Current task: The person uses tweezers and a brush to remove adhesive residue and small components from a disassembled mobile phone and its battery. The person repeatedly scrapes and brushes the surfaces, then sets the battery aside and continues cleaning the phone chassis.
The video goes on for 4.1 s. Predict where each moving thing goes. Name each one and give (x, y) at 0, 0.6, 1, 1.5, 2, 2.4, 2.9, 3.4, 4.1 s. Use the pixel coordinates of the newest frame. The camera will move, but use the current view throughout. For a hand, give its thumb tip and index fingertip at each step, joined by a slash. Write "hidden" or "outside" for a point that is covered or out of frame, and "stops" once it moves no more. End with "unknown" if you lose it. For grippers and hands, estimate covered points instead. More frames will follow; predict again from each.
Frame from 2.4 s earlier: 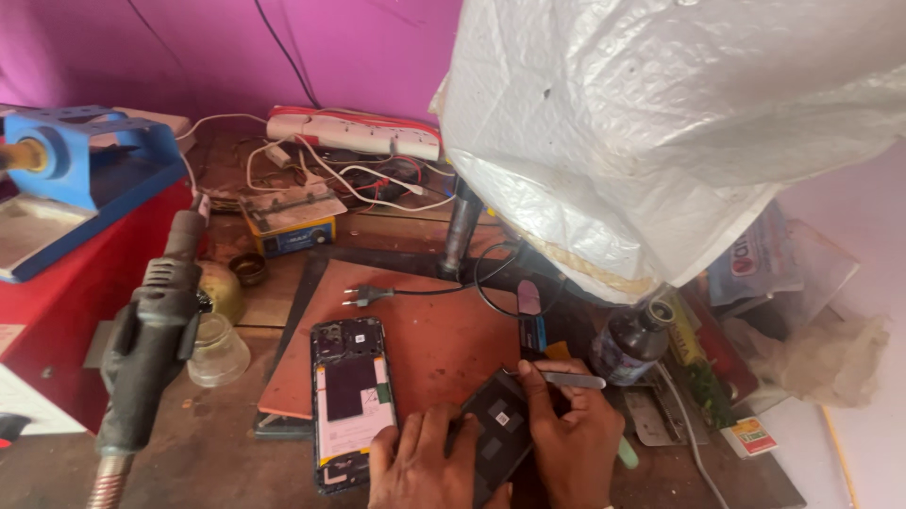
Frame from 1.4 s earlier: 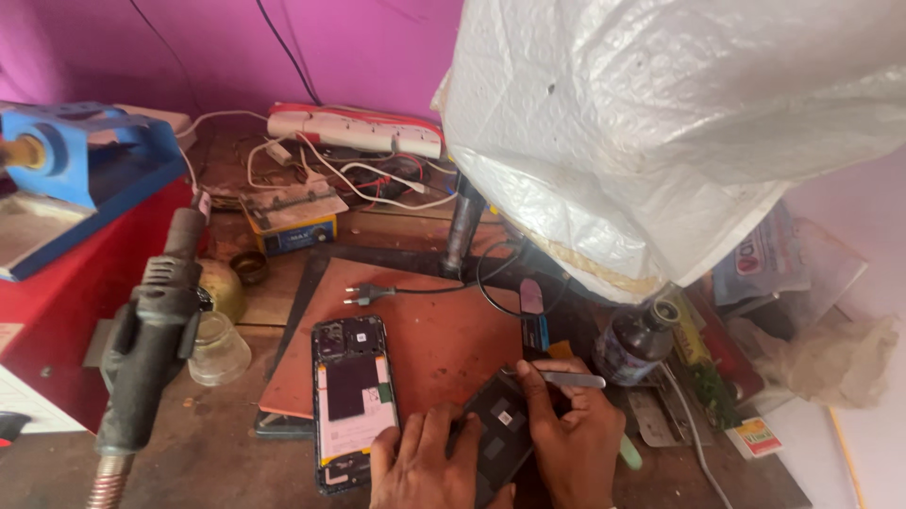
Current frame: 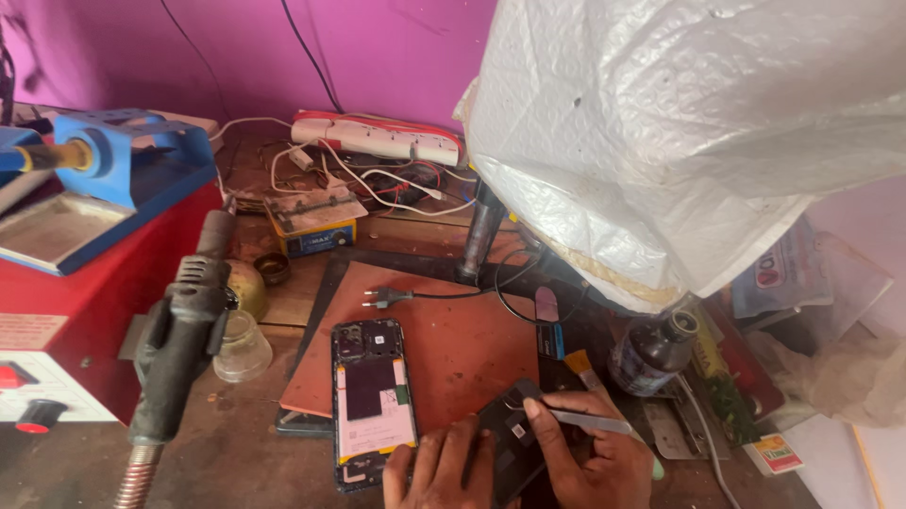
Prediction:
metal tweezers: (578, 418) (590, 415) (546, 424) (532, 423) (545, 422) (540, 421) (554, 416) (551, 418) (569, 404)
left hand: (509, 472)/(484, 439) (517, 483)/(518, 477) (461, 459)/(462, 443) (464, 448)/(460, 438) (462, 454)/(462, 443) (459, 449)/(459, 439) (459, 450)/(458, 441) (463, 446)/(461, 436) (450, 457)/(452, 451)
right hand: (537, 408)/(541, 409) (555, 420)/(558, 403) (505, 416)/(509, 415) (496, 416)/(497, 409) (508, 411)/(512, 409) (506, 409)/(507, 409) (517, 402)/(519, 403) (505, 406)/(509, 407) (540, 390)/(550, 395)

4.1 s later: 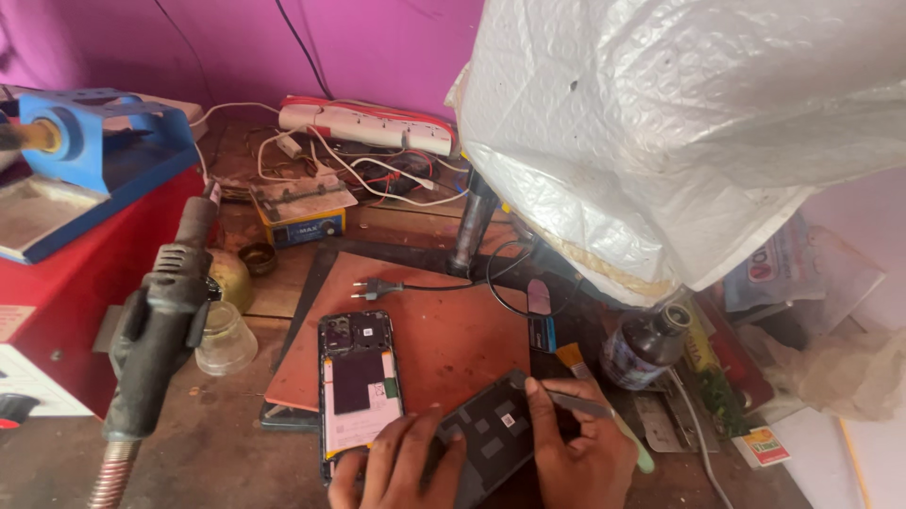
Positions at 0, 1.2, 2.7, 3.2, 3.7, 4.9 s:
black phone back cover: (486, 433) (499, 427) (507, 422) (512, 422) (506, 422) (505, 417)
metal tweezers: (568, 402) (556, 416) (516, 427) (533, 426) (525, 426) (510, 425)
left hand: (445, 455)/(447, 448) (464, 455)/(466, 439) (441, 441)/(436, 428) (444, 460)/(445, 434) (441, 454)/(442, 434) (434, 446)/(439, 430)
right hand: (538, 388)/(548, 393) (516, 393)/(520, 399) (476, 405)/(482, 412) (488, 401)/(496, 411) (493, 403)/(495, 408) (472, 402)/(478, 408)

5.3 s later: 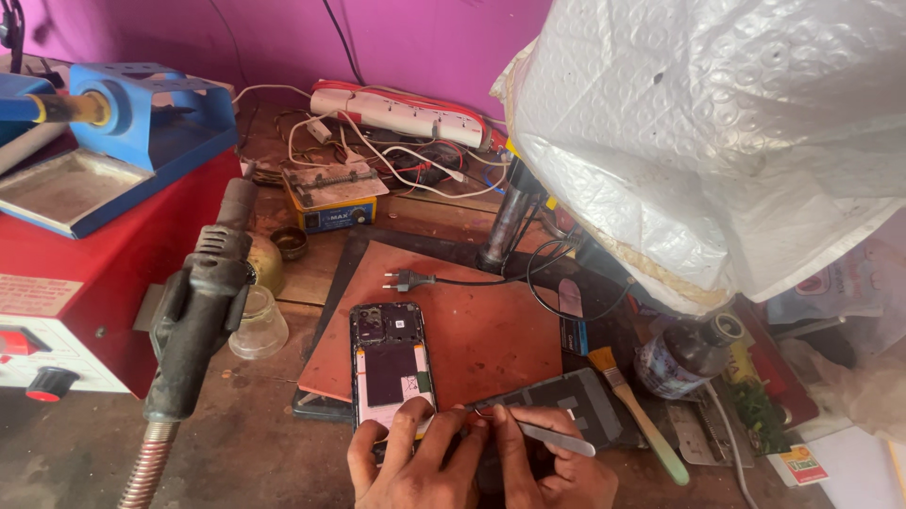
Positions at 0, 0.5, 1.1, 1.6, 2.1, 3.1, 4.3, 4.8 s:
metal tweezers: (544, 434) (557, 438) (544, 437) (539, 441) (556, 438) (550, 437) (564, 431) (555, 431)
right hand: (503, 415)/(505, 412) (516, 403)/(520, 408) (504, 414)/(506, 408) (498, 421)/(497, 415) (515, 411)/(515, 414) (512, 412)/(516, 411) (524, 408)/(533, 415) (515, 408)/(516, 415)

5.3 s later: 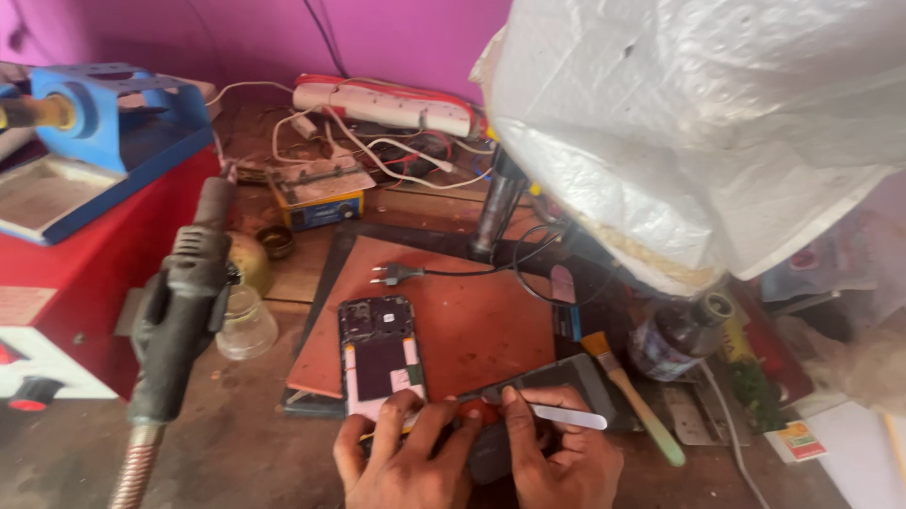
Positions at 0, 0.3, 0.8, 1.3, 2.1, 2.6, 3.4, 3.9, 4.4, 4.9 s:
black phone back cover: (535, 410) (536, 407) (534, 410) (533, 408) (536, 414) (533, 424) (524, 422) (532, 407) (510, 435) (498, 440)
metal tweezers: (555, 414) (548, 420) (541, 423) (529, 417) (526, 438) (692, 475) (838, 453) (725, 406) (622, 405) (622, 405)
small green-handled brush: (633, 396) (633, 396) (633, 396) (633, 396) (633, 396) (633, 396) (633, 396) (633, 396) (654, 410) (554, 360)
left hand: (457, 445)/(468, 417) (459, 436)/(466, 421) (458, 435)/(464, 419) (454, 441)/(461, 422) (460, 444)/(463, 421) (457, 461)/(460, 433) (432, 459)/(438, 416) (494, 426)/(445, 386) (455, 363)/(445, 339) (473, 359)/(480, 346)
right hand: (510, 400)/(513, 402) (499, 405)/(498, 406) (499, 398)/(505, 400) (497, 405)/(496, 397) (502, 402)/(499, 403) (618, 431)/(624, 424) (657, 420)/(671, 398) (617, 398)/(626, 369) (663, 446)/(684, 408) (592, 398)/(574, 357)

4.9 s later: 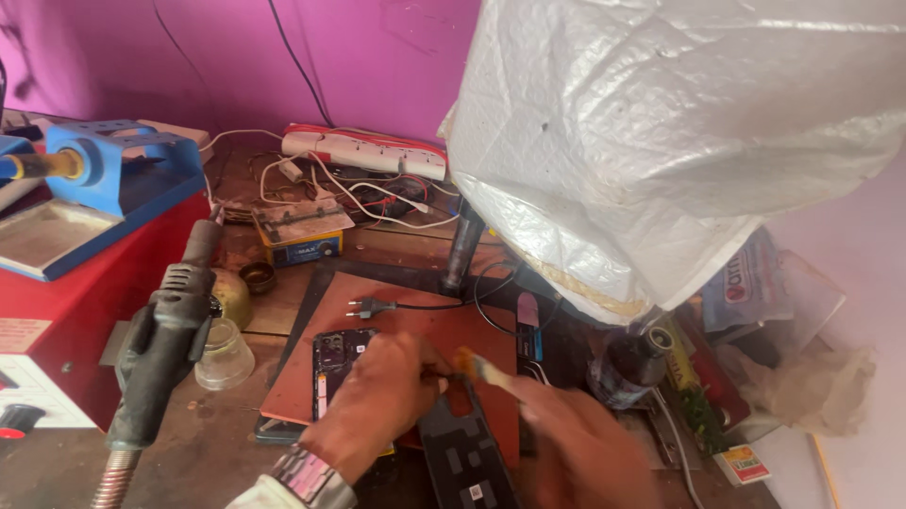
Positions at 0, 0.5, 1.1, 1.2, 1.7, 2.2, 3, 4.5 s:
small green-handled brush: (503, 379) (543, 465) (508, 428) (507, 432) (500, 454) (492, 478) (530, 394) (558, 461)
left hand: (440, 381)/(448, 370) (435, 370)/(419, 359) (437, 370)/(431, 368) (438, 367)/(430, 366) (454, 378)/(441, 374) (443, 379)/(430, 373) (438, 402)/(433, 373) (445, 380)/(441, 370)
right hand: (541, 414)/(525, 378) (558, 460)/(525, 421) (550, 447)/(535, 415) (569, 457)/(550, 422) (554, 487)/(523, 439) (547, 477)/(524, 434) (584, 430)/(540, 381) (582, 478)/(539, 446)

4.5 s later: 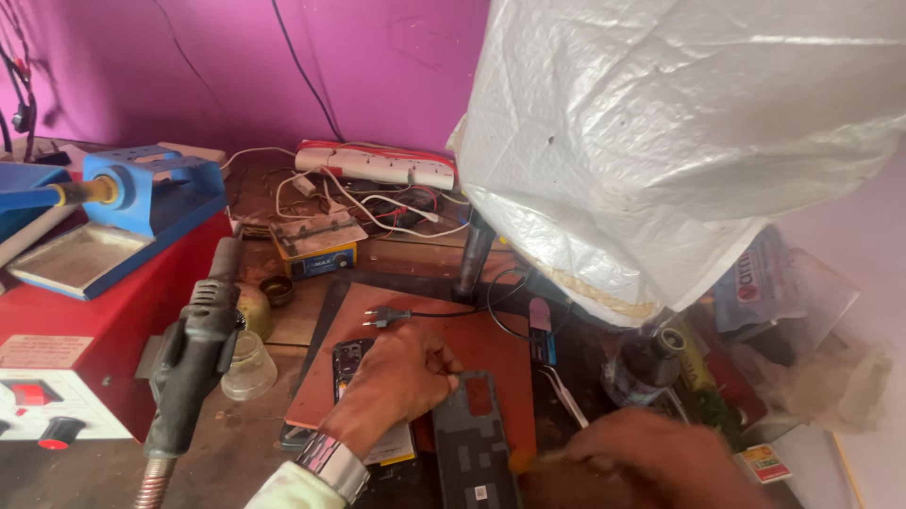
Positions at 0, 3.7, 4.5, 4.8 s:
small green-handled brush: (561, 458) (560, 456) (541, 440) (511, 446)
opened phone chassis: (382, 433) (385, 409) (432, 394) (431, 399)
left hand: (451, 384)/(447, 374) (369, 449)/(364, 458) (417, 445)/(407, 438) (408, 436)/(393, 438)
right hand: (586, 475)/(543, 445) (546, 460)/(527, 445) (539, 429)/(519, 383) (504, 409)/(485, 406)

